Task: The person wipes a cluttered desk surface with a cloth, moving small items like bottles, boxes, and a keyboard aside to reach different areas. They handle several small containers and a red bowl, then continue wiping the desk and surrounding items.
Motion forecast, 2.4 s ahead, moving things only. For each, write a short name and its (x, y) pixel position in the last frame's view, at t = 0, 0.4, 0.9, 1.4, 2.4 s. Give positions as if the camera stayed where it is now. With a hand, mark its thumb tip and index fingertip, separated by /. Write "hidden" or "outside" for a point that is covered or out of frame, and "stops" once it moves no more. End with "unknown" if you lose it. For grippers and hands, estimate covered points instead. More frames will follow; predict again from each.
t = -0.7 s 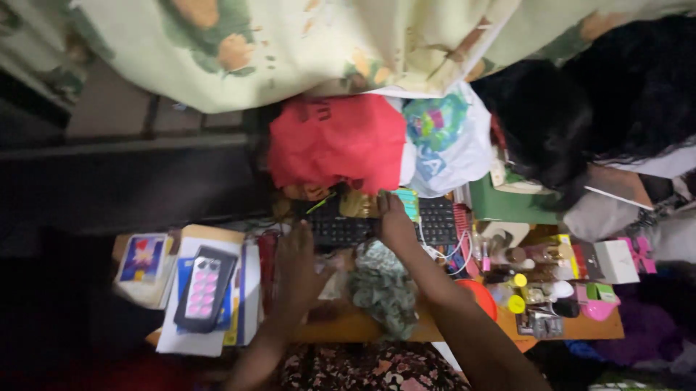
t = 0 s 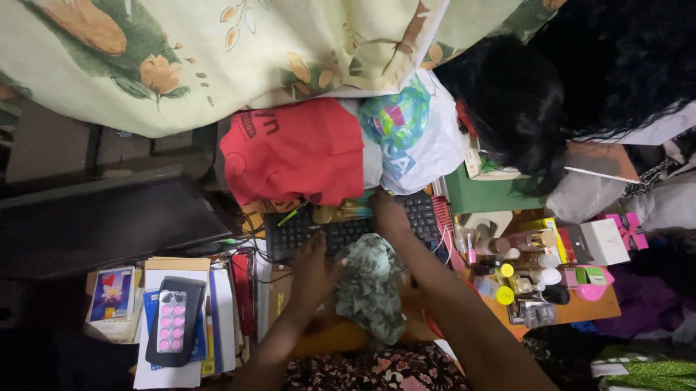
yellow pack of teal makeup brushes: (348, 210) (359, 217) (397, 276) (452, 300) (484, 232)
left hand: (344, 261)/(322, 232) (367, 266)/(347, 240) (406, 291)/(404, 284) (450, 305)/(447, 292) (465, 271)/(453, 233)
right hand: (375, 213)/(372, 202) (391, 237)/(390, 230) (428, 324)/(435, 311) (469, 326)/(472, 310) (503, 249)/(502, 241)

